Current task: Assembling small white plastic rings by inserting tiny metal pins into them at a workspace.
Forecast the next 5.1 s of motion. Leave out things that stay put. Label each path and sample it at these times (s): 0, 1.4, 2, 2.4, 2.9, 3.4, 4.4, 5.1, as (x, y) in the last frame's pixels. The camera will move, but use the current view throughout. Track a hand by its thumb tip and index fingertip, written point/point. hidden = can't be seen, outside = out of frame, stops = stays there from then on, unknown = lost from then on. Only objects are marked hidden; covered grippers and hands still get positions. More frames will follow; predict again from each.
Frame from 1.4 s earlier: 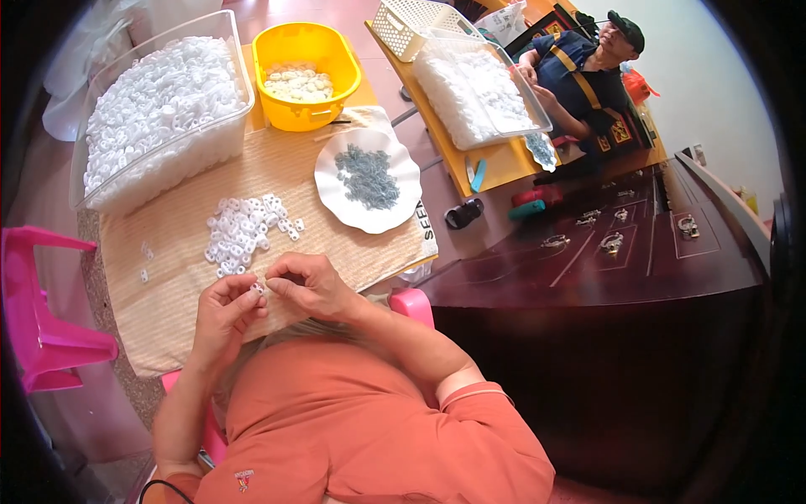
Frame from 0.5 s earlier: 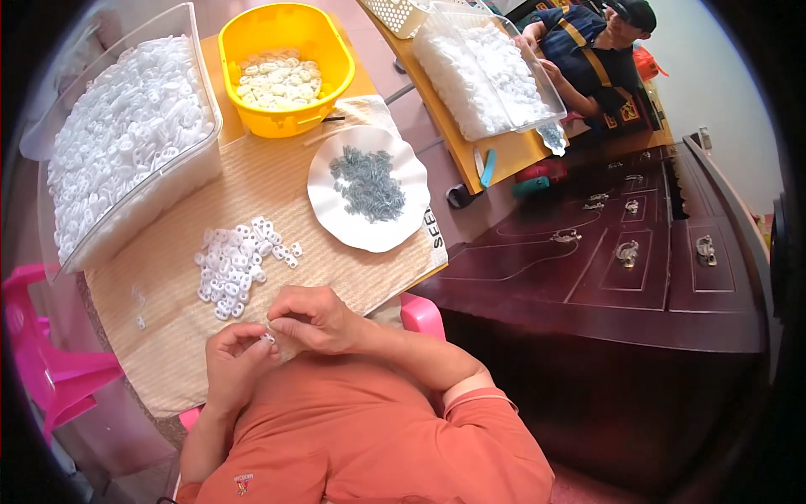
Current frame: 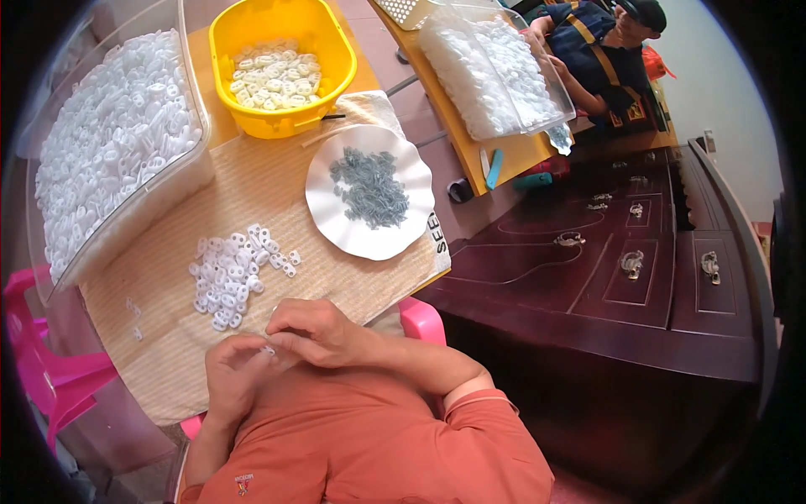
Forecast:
left hand: (265, 356)/(264, 344) (256, 348)/(255, 334) (261, 345)/(264, 328) stops

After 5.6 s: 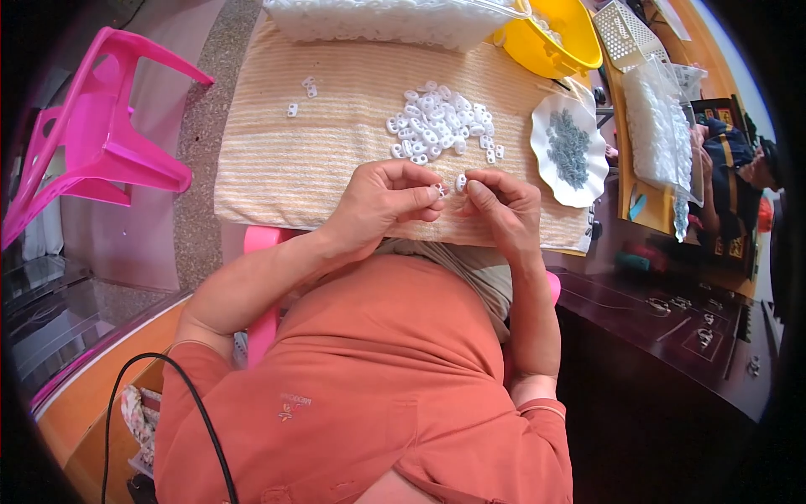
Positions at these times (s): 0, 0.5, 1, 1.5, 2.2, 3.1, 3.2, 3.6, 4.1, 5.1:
right hand: (472, 186)/(465, 176) (481, 179)/(482, 166) (467, 190)/(466, 178) (465, 198)/(458, 185) (466, 198)/(462, 187) (460, 200)/(458, 180) stops

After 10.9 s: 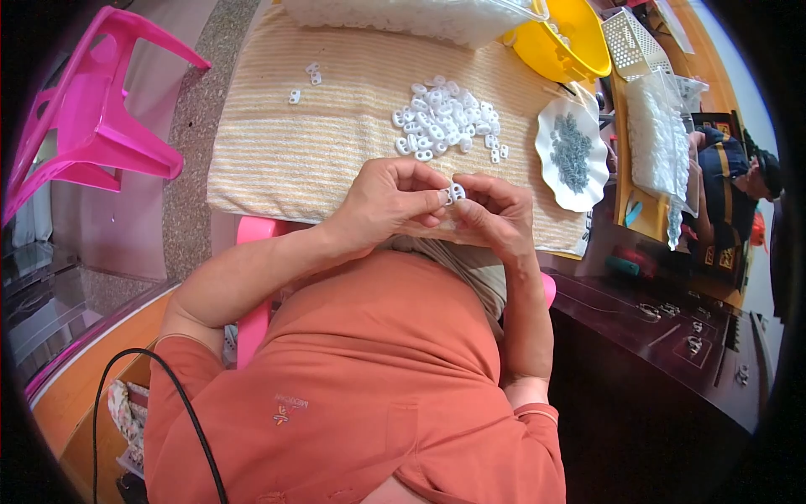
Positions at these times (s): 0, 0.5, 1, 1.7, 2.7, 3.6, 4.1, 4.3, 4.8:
white oval two-hole plastic ring: (457, 192) (457, 194) (456, 197) (457, 198) (460, 198) (455, 199) (471, 199) (541, 154) (667, 102)
left hand: (443, 196)/(447, 190) (445, 196)/(447, 189) (447, 199)/(449, 195) (447, 201)/(449, 199) (448, 194)/(446, 193) (449, 198)/(447, 196) (447, 201)/(444, 199) (447, 197)/(445, 198) (448, 208)/(449, 207)

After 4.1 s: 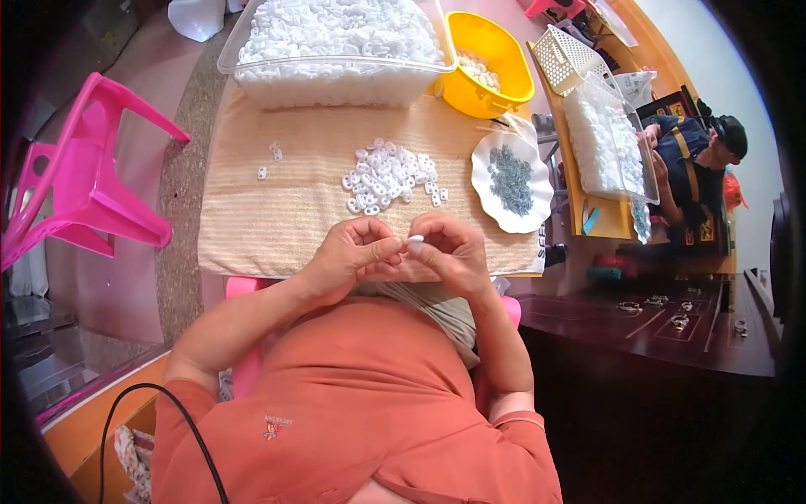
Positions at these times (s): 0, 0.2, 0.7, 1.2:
white oval two-hole plastic ring: (416, 239) (469, 188) (573, 104) (508, 115)
right hand: (413, 246)/(413, 235) (466, 195)/(470, 178) (563, 111)/(574, 98) (510, 127)/(514, 118)

